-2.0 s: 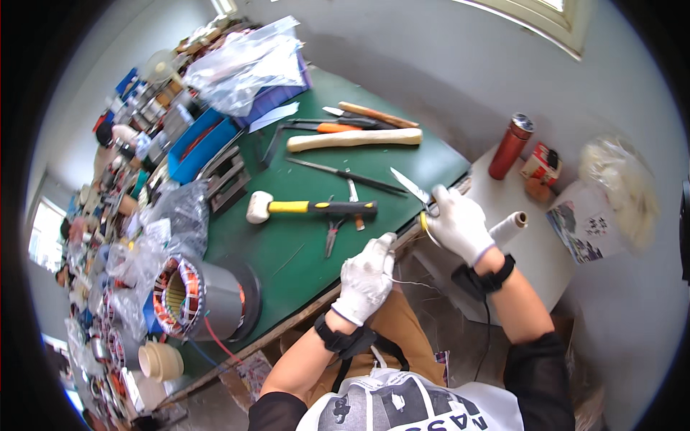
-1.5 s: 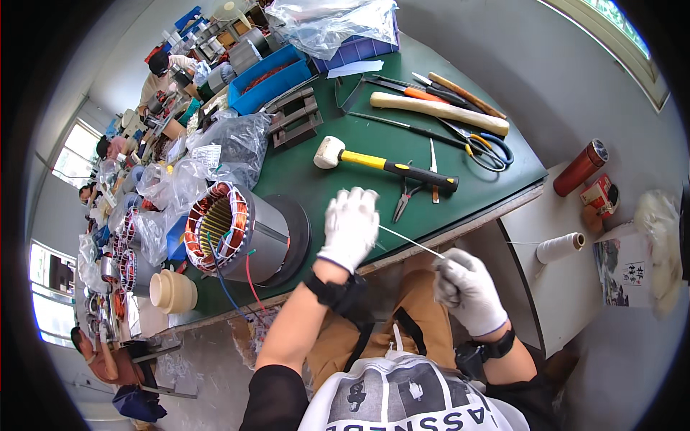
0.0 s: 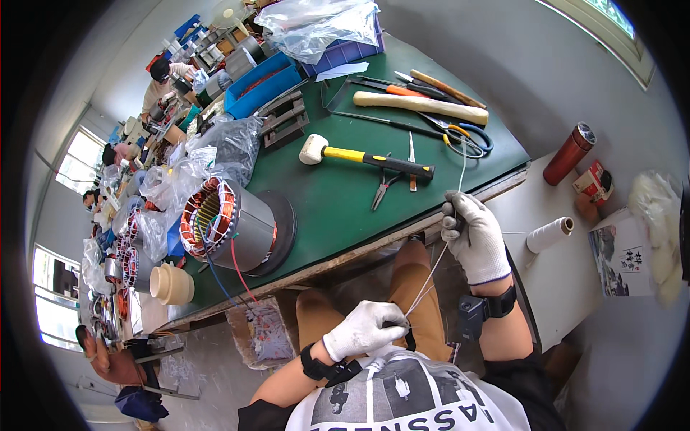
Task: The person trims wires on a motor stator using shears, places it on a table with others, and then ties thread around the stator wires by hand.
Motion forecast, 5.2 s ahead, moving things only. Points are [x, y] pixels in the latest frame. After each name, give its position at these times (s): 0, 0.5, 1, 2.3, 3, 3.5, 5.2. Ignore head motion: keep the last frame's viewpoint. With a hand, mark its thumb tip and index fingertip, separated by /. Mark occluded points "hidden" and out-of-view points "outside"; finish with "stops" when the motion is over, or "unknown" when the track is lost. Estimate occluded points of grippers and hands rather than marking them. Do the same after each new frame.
white binding thread: [437, 264] [418, 269] [408, 236] [342, 272] [300, 322] [293, 307] [283, 302]
thin metal lacing needle: [415, 269] [407, 258] [397, 246] [338, 280] [299, 322] [288, 313] [297, 285]
left hand: [401, 332]/[404, 328] [378, 292]/[381, 286] [380, 268]/[382, 260] [335, 292]/[331, 287] [294, 336]/[295, 327] [286, 324]/[287, 314] [225, 261]/[209, 227]
right hand: [460, 197]/[448, 194] [435, 208]/[425, 207] [407, 241]/[396, 233] [342, 277]/[326, 272] [296, 338]/[281, 318] [290, 312]/[278, 307] [315, 304]/[303, 298]

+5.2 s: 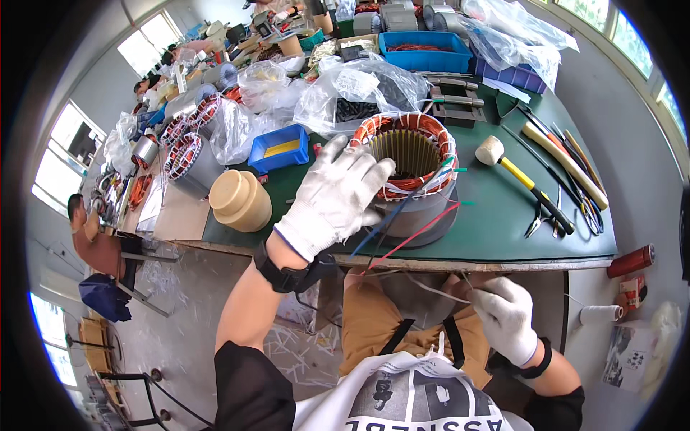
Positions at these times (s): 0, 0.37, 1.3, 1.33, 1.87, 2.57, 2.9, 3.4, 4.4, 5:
white binding thread: [437, 291] [425, 276] [435, 225] [438, 225] [452, 245] [444, 253] [439, 247] [450, 230] [466, 249] [442, 229]
thin metal lacing needle: [467, 280] [424, 233] hidden hidden hidden hidden hidden hidden hidden hidden
left hand: [374, 214]/[388, 164] [399, 227]/[419, 172] [424, 267]/[420, 247] [432, 265]/[429, 245] [410, 230]/[420, 232] [400, 245]/[409, 249] [399, 243]/[405, 238] [415, 220]/[427, 215] [394, 233]/[405, 235] [368, 268]/[379, 258]
right hand: [477, 305]/[474, 296] [438, 282]/[429, 259] [551, 149]/[526, 94] [575, 179]/[548, 119] [501, 352]/[494, 348] [508, 352]/[507, 350] [468, 252]/[473, 249] [472, 269]/[473, 268] [511, 380]/[512, 378] [436, 295]/[426, 279]

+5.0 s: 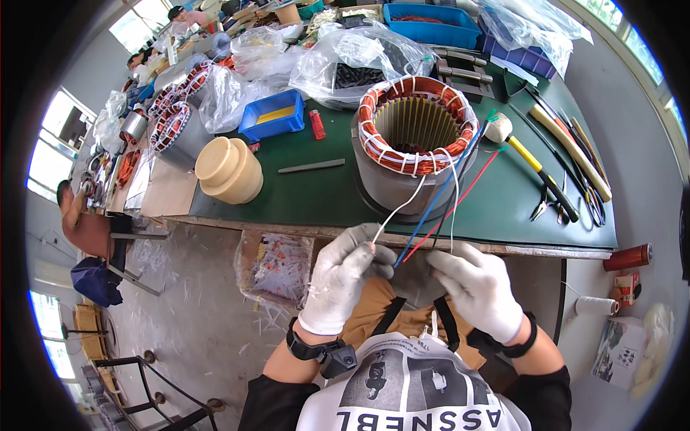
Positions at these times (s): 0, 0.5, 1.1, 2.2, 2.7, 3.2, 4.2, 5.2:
white binding thread: [453, 205] [424, 201] [432, 190] [457, 172] [426, 195] [437, 185] [430, 196] [428, 177]
left hand: [369, 243]/[382, 232] [411, 236]/[414, 230] [407, 225]/[411, 219] [399, 213]/[412, 193] [398, 227]/[401, 219] [376, 247]/[388, 265] [416, 220]/[422, 221] [405, 221]/[410, 215]
right hand: [443, 276]/[432, 258] [429, 253]/[427, 246] [438, 227]/[437, 219] [427, 214]/[422, 200] [425, 213]/[424, 204] [435, 214]/[434, 208] [427, 261]/[424, 263] [440, 214]/[435, 203]

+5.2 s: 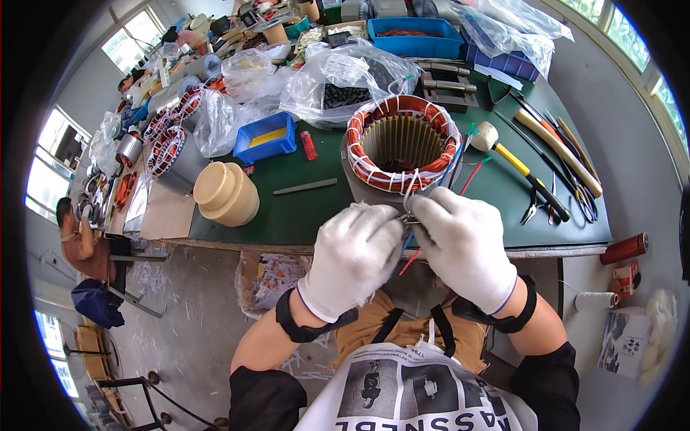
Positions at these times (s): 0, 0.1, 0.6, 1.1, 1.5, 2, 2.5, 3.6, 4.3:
white binding thread: [411, 194] [410, 189] [412, 204] [411, 209] [402, 225] [391, 207] [387, 212] [379, 209] [435, 248]
red lighter: [308, 145] [308, 145] [308, 145] [308, 145] [308, 145] [320, 170] [336, 202] [371, 230] hidden
left hand: [391, 237]/[396, 231] [387, 230]/[390, 228] [390, 221]/[403, 209] [387, 231]/[393, 226] [376, 232]/[382, 227] [319, 149]/[311, 136] [336, 211]/[347, 205] [358, 218]/[375, 230] [346, 201]/[355, 181]
right hand: [424, 228]/[419, 218] [413, 229]/[399, 210] [419, 208]/[414, 206] [402, 297]/[411, 296] [416, 222]/[408, 215] [406, 211]/[402, 205] [403, 212]/[400, 207] [401, 209]/[396, 204] [456, 223]/[459, 208]

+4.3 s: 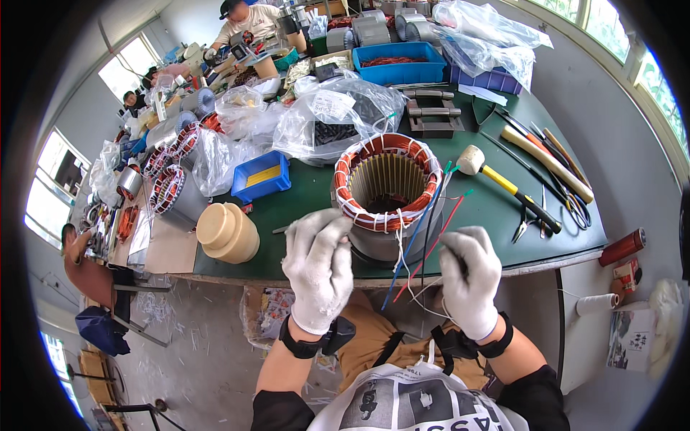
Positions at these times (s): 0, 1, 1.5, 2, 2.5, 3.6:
white binding thread: [402, 256] [402, 256] [402, 256] [402, 256] [429, 284] [423, 301]
motor stator with copper windings and lead wires: [387, 195] [388, 191] [401, 201] [391, 190] [391, 193] [392, 197]
left hand: [340, 239]/[346, 222] [368, 259]/[380, 253] [418, 196]/[425, 181] [398, 228]/[414, 206] [428, 256]/[431, 243] [423, 252]/[429, 238]
right hand: [443, 252]/[444, 239] [426, 213]/[439, 213] [455, 239]/[460, 232] [453, 242]/[452, 226] [429, 292]/[434, 276] [434, 370]/[420, 367]

